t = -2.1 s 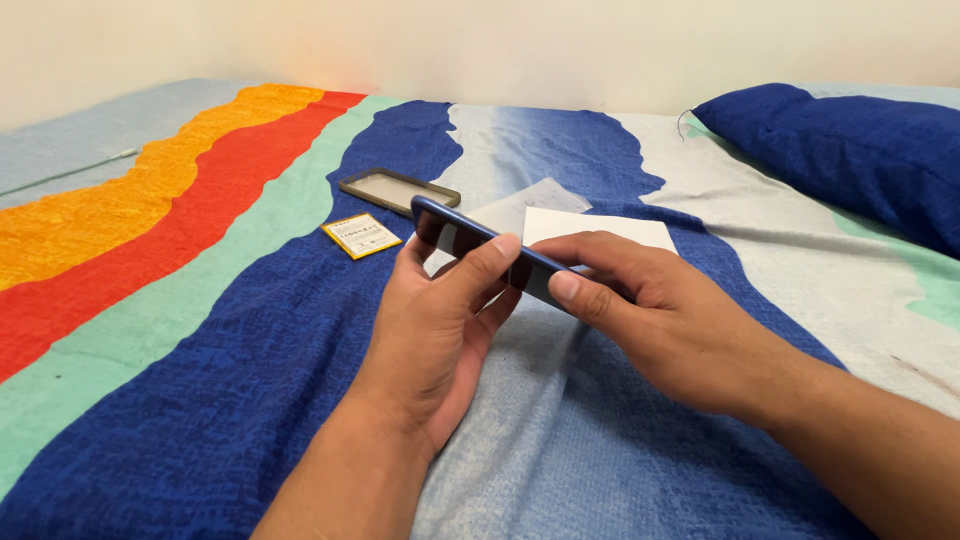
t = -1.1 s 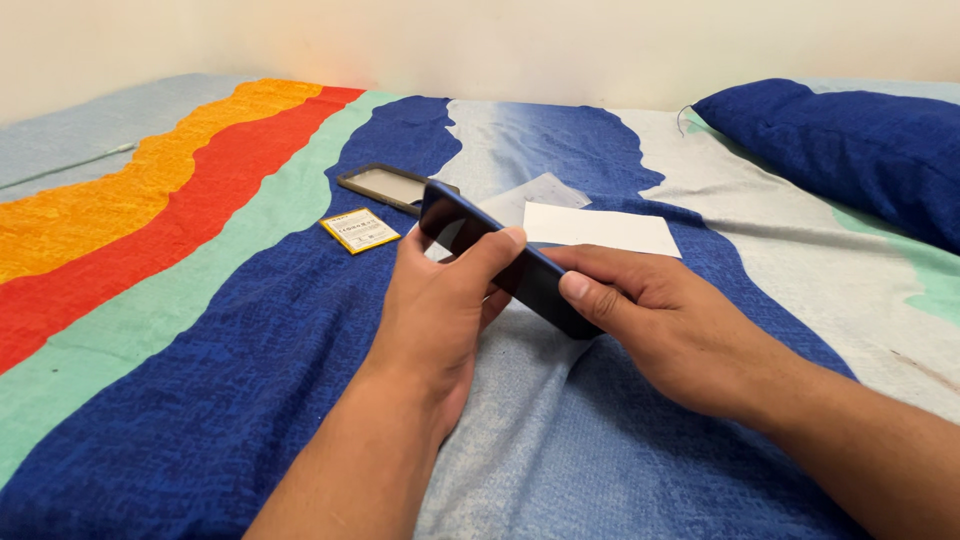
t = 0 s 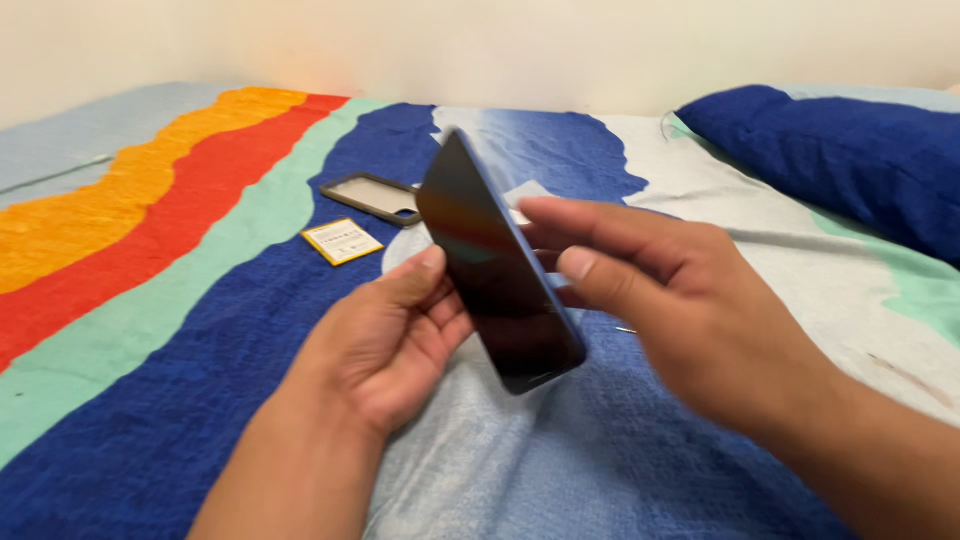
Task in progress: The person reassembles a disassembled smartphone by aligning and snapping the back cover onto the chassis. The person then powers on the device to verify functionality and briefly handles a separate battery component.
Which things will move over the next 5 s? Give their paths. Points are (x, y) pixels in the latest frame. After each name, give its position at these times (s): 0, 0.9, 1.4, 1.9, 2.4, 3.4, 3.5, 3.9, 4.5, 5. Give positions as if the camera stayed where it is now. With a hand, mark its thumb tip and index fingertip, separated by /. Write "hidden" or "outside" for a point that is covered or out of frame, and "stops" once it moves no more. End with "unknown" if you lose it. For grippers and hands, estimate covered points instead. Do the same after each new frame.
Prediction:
blue Samsung smartphone: (498, 262) (543, 307) (546, 311) (545, 322) (545, 324) (537, 310) (536, 308) stops
left hand: (432, 251)/(464, 242) (464, 264)/(508, 256) (468, 269)/(510, 260) (467, 277)/(512, 265) (467, 274)/(510, 271) (459, 272)/(494, 264) (456, 272)/(491, 262) (446, 266)/(483, 257) stops
right hand: (581, 271)/(539, 215) (675, 295)/(592, 250) (667, 290)/(586, 244) (658, 305)/(584, 252) (665, 310)/(591, 260) (658, 308)/(583, 257) (656, 303)/(582, 251) (645, 310)/(587, 264) (643, 319)/(591, 267) (642, 321)/(591, 267)

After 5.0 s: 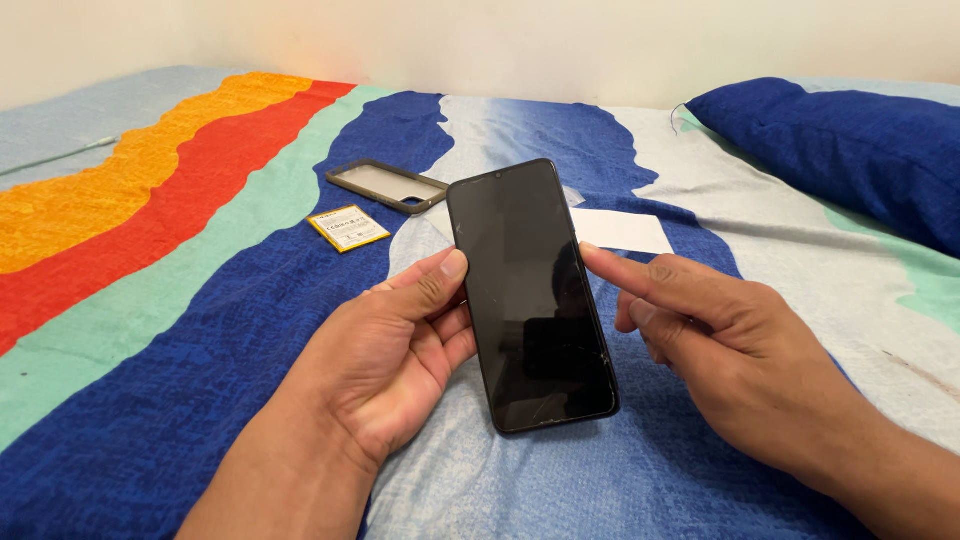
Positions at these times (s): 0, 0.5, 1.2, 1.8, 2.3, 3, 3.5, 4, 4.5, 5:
left hand: (452, 257)/(483, 251) (451, 256)/(484, 251) (449, 254)/(483, 247) (451, 254)/(482, 247) (452, 255)/(483, 248) (468, 264)/(493, 253) (465, 266)/(493, 256) (461, 266)/(492, 253) (465, 257)/(490, 236) (548, 275)/(546, 261)
right hand: (645, 312)/(594, 257) (641, 314)/(594, 256) (640, 320)/(593, 259) (641, 325)/(594, 259) (640, 325)/(594, 263) (732, 208)/(658, 169) (756, 198)/(655, 171) (602, 295)/(569, 313) (603, 294)/(566, 297) (606, 274)/(576, 293)

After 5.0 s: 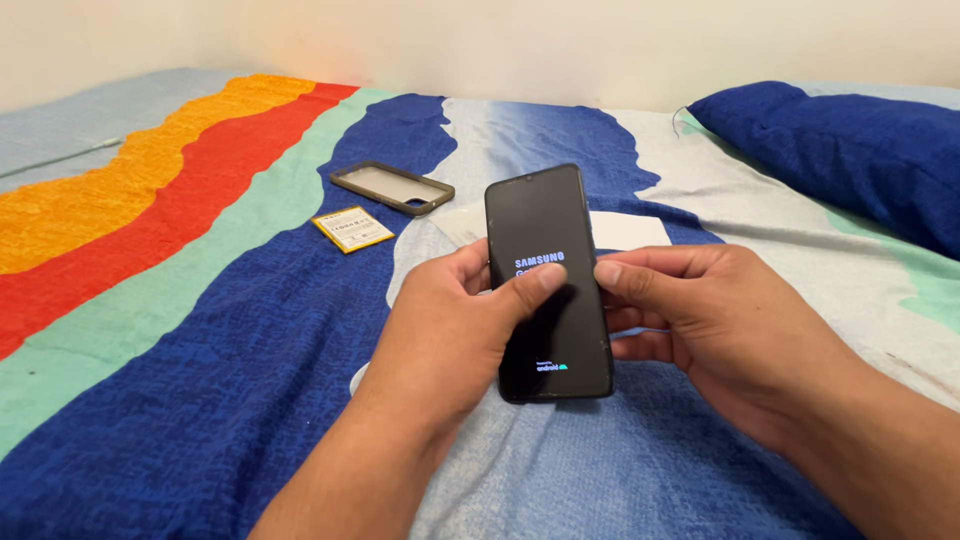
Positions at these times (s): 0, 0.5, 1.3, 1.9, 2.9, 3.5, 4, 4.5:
blue Samsung smartphone: (547, 285) (515, 260) (478, 268) (375, 273) (343, 282) (365, 304) (425, 317) (441, 314)
yellow-edged Oppo battery: (354, 229) (354, 229) (354, 229) hidden (526, 216) (575, 221) (559, 322) (559, 322)
left hand: (552, 267)/(550, 253) (483, 213)/(537, 233) (458, 236)/(460, 219) (292, 240)/(334, 227) (266, 258)/(290, 239) (289, 270)/(321, 257) (364, 266)/(395, 274) (380, 264)/(404, 273)
right hand: (609, 266)/(579, 286) (572, 295)/(518, 244) (549, 302)/(515, 290) (399, 230)/(414, 243) (607, 233)/(618, 217) (629, 241)/(620, 252) (670, 272)/(679, 272) (659, 301)/(675, 303)

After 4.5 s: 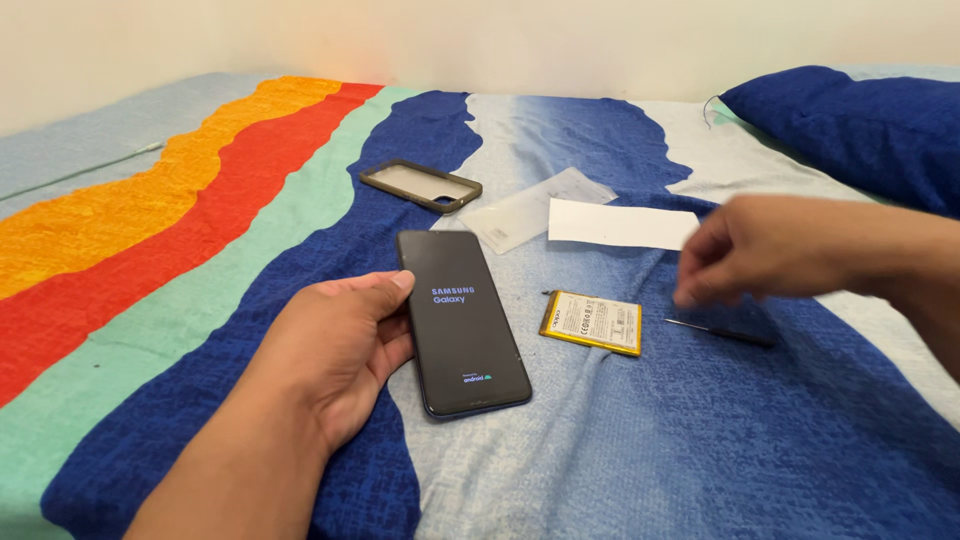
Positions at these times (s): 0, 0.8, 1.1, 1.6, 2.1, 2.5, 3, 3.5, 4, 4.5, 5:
blue Samsung smartphone: (462, 318) (460, 328) (455, 321) (455, 315) (454, 316) (453, 313) (506, 264) (553, 277) (574, 252) (571, 259) (544, 286)
dark-rimmed phone case: (420, 186) (420, 186) (420, 186) (420, 186) (420, 186) (420, 186) (420, 186) (429, 208) (410, 129) (480, 240) (546, 293)
left hand: (403, 268)/(426, 278) (398, 286)/(417, 288) (387, 285)/(413, 279) (385, 287)/(415, 269) (384, 288)/(411, 269) (382, 286)/(409, 268) (436, 232)/(459, 225) (420, 236)/(429, 203) (393, 122)/(383, 124) (415, 113)/(512, 179) (476, 201)/(544, 226)
right hand: (682, 307)/(698, 309) (661, 200)/(630, 222) (730, 160)/(666, 174) (720, 172)/(656, 184) (719, 175)/(654, 189) (717, 174)/(652, 188) (590, 246)/(549, 271) (597, 273)/(561, 284) (618, 253)/(580, 262) (616, 239)/(572, 260) (567, 269)/(574, 301)

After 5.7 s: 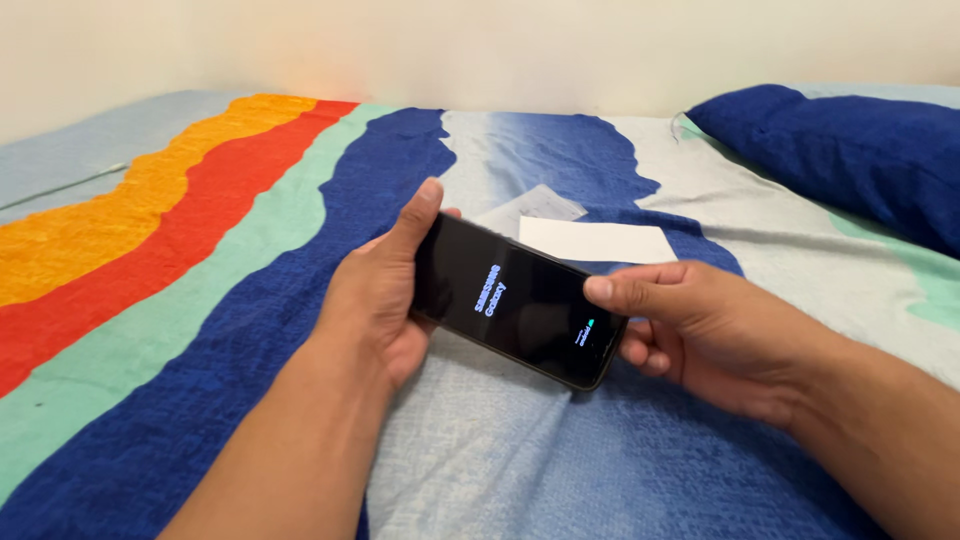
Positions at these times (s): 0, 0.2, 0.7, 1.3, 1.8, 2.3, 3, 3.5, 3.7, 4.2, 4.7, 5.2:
blue Samsung smartphone: (513, 300) (513, 297) (509, 269) (525, 241) (525, 263) (444, 218) (424, 241) (430, 252) (431, 254) stops
yellow-edged Oppo battery: (561, 341) (561, 341) (561, 341) (561, 341) (561, 341) (561, 341) (592, 265) (581, 293) (583, 291) (589, 280) (593, 278) (648, 286)
dark-rimmed phone case: (511, 305) (513, 300) (509, 271) (525, 245) (526, 266) (444, 219) (424, 242) (430, 253) (431, 255) stops
left hand: (432, 187)/(455, 215) (413, 193)/(446, 211) (390, 197)/(427, 210) (421, 245)/(459, 241) (422, 241)/(456, 250) (479, 296)/(468, 255) (448, 317)/(444, 295) (454, 328)/(449, 302) (454, 328)/(449, 303) (455, 323)/(448, 300) stops
right hand: (597, 288)/(589, 311) (614, 266)/(597, 296) (606, 256)/(588, 293) (626, 259)/(598, 289) (633, 245)/(602, 285) (577, 315)/(595, 319) (639, 273)/(613, 290) (640, 308)/(615, 323) (641, 302)/(612, 318) (651, 290)/(610, 296) (656, 294)/(612, 290) (665, 257)/(562, 302)

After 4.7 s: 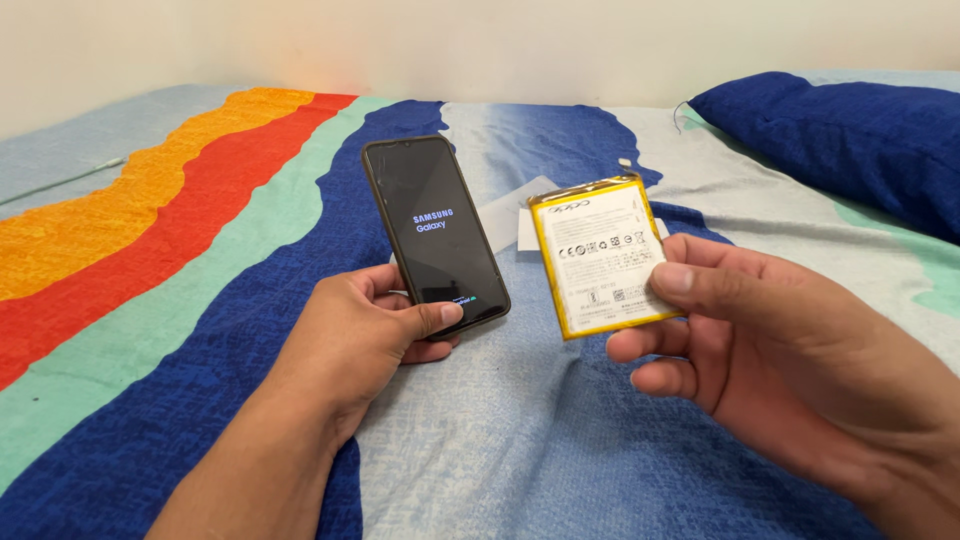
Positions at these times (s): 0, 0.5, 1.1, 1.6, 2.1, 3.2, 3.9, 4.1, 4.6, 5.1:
blue Samsung smartphone: (437, 235) (439, 235) (438, 231) (442, 235) (464, 227) (456, 237) (394, 155) (323, 108) outside outside
yellow-edged Oppo battery: (605, 256) (663, 265) (649, 289) (641, 283) (604, 230) (650, 218) (662, 86) outside hidden hidden
dark-rimmed phone case: (437, 235) (439, 235) (438, 231) (442, 235) (464, 227) (456, 237) (394, 155) (323, 108) outside outside
left hand: (459, 305)/(452, 284) (464, 300)/(456, 281) (465, 290)/(462, 278) (462, 298)/(458, 283) (464, 315)/(466, 289) (451, 315)/(455, 295) (378, 240)/(399, 215) (316, 186)/(336, 155) (342, 76)/outside outside
right hand: (668, 276)/(622, 271) (680, 237)/(569, 282) (698, 202)/(509, 259) (646, 233)/(541, 274) (670, 194)/(577, 204) (724, 188)/(621, 194) (732, 76)/(602, 97) outside outside unknown

